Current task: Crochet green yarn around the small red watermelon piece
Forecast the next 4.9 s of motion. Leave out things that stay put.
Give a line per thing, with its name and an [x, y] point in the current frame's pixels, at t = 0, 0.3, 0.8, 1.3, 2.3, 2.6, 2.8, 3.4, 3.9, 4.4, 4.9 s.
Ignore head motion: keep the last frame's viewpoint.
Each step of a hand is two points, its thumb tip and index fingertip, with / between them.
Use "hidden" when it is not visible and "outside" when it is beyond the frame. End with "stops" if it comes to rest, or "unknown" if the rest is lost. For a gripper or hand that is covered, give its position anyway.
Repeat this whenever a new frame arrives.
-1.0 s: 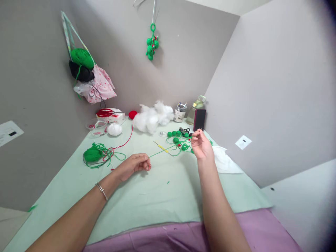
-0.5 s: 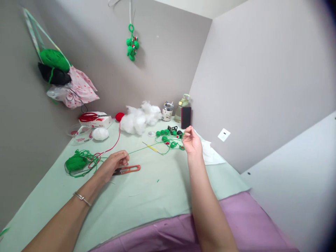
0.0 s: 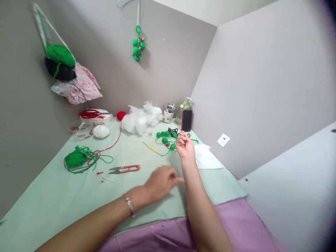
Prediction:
crocheted watermelon piece with green edging: hidden hidden hidden hidden [179, 145] [148, 137] [132, 136] [127, 133] [125, 134] stops
needle threaded with green yarn: [178, 139] [185, 138] [182, 132] [181, 136] [181, 143] [176, 137] [172, 133] [155, 112] [142, 121] [129, 130] [128, 131]
small crocheted watermelon slice: [167, 146] [167, 146] [167, 146] [157, 145] [130, 142] hidden hidden hidden hidden hidden hidden
left hand: [182, 181]/[175, 184] [176, 187]/[172, 195] [162, 151]/[163, 148] unknown
right hand: [182, 132]/[186, 132] [189, 130]/[193, 132] [180, 132]/[182, 134] [178, 139]/[178, 138] [181, 146]/[182, 148] [149, 135]/[155, 137] [131, 134]/[136, 135] [155, 113]/[155, 113] [127, 136]/[126, 135] [127, 131]/[128, 132] [128, 131]/[128, 132]

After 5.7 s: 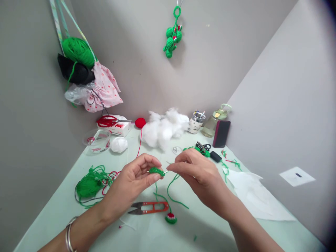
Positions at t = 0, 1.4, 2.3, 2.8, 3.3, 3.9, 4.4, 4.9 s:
crocheted watermelon piece with green edging: [156, 172] [159, 176] [150, 168] [142, 159] [145, 160] [156, 171] [158, 173] [159, 174]
needle threaded with green yarn: [169, 165] [164, 170] [165, 189] hidden hidden [164, 166] stops
left hand: [161, 174]/[159, 169] [163, 175]/[161, 172] [156, 167]/[149, 167] [147, 158]/[141, 159] [150, 159]/[145, 159] [158, 171]/[152, 172] [159, 174]/[164, 170] [160, 174]/[161, 178]
right hand: [181, 165]/[168, 169] [179, 171]/[163, 170] [195, 206]/[180, 218] unknown

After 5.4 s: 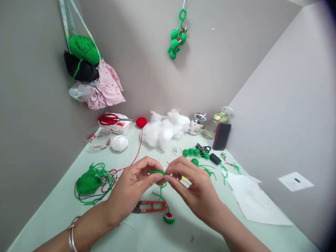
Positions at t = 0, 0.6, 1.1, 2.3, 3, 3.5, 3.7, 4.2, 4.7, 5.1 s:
crocheted watermelon piece with green edging: [158, 173] [157, 170] [160, 174] [162, 177] [162, 178] [162, 177] [161, 175] [155, 176] [155, 180] [155, 176]
needle threaded with green yarn: [167, 167] [170, 165] [171, 167] [169, 168] [169, 167] [167, 168] [167, 168] [162, 173] [191, 170] [185, 168]
left hand: [163, 173]/[162, 173] [161, 170]/[161, 164] [163, 174]/[163, 176] [164, 177]/[165, 178] [164, 177]/[165, 179] [165, 176]/[165, 178] [165, 175]/[165, 177] [163, 175]/[158, 176] [163, 183]/[157, 179] [161, 180]/[156, 179]
right hand: [167, 176]/[166, 181] [179, 168]/[170, 165] [179, 169]/[172, 173] [172, 175]/[168, 176] [175, 178]/[166, 177] [176, 174]/[167, 178] [172, 170]/[168, 173] [166, 176]/[160, 180] [190, 168]/[191, 181] [185, 157]/[187, 167]

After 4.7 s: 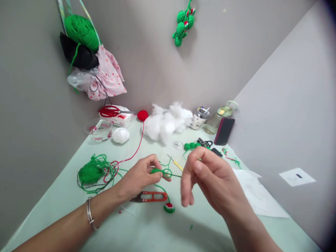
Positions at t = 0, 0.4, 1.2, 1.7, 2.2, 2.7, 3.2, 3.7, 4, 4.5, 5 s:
crocheted watermelon piece with green edging: [157, 172] [157, 167] [164, 171] [168, 174] [168, 175] [168, 175] [166, 172] [159, 173] [160, 178] [166, 178] [168, 174]
needle threaded with green yarn: [195, 162] [188, 160] [232, 144] [178, 170] [177, 170] [174, 171] [170, 167] [163, 172] [181, 173] [240, 126] [178, 170]
left hand: [165, 175]/[159, 171] [163, 172]/[158, 170] [168, 174]/[166, 172] [169, 174]/[171, 176] [169, 174]/[171, 177] [170, 175]/[171, 177] [168, 172]/[166, 171] [166, 177]/[160, 173] [165, 183]/[159, 176] [169, 182]/[163, 178] [170, 176]/[170, 175]
right hand: [194, 160]/[195, 173] [189, 149]/[191, 159] [238, 142]/[236, 143] [187, 165]/[181, 173] [186, 166]/[180, 173] [176, 171]/[175, 174] [174, 168]/[168, 170] [169, 173]/[166, 180] [186, 160]/[187, 167] [241, 129]/[244, 134] [189, 164]/[182, 170]

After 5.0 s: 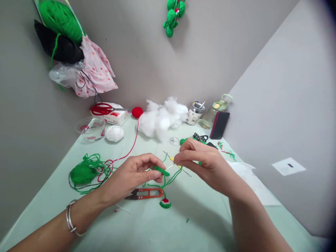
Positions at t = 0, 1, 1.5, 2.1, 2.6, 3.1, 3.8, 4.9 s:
crocheted watermelon piece with green edging: [161, 171] [162, 173] [163, 173] [164, 178] [162, 172] [157, 173] [161, 171] [163, 176]
needle threaded with green yarn: [171, 166] [171, 166] [172, 166] [172, 170] [166, 165] [173, 166] [226, 124] [171, 172]
left hand: [163, 173]/[164, 172] [163, 173]/[165, 173] [165, 174]/[166, 175] [165, 176]/[166, 178] [163, 171]/[163, 172] [161, 173]/[154, 171] [164, 173]/[160, 171] [163, 177]/[165, 177]
right hand: [182, 159]/[175, 166] [180, 161]/[175, 168] [182, 161]/[175, 168] [180, 163]/[173, 170] [172, 164]/[164, 165] [182, 153]/[179, 162] [231, 127]/[228, 126] [183, 163]/[173, 170]

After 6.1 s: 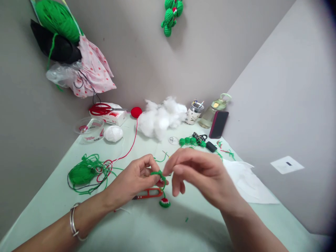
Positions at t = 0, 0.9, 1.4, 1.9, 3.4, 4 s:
needle threaded with green yarn: [169, 175] [193, 145] [171, 165] [170, 167] [167, 167] [158, 168]
left hand: [165, 175]/[156, 174] [163, 172]/[157, 170] [162, 171]/[164, 171] [164, 174]/[164, 175] [162, 170]/[163, 172] [161, 170]/[156, 170]
right hand: [174, 166]/[170, 174] [199, 143]/[197, 144] [181, 160]/[176, 167] [180, 160]/[175, 168] [171, 163]/[165, 167] [166, 168]/[159, 174]

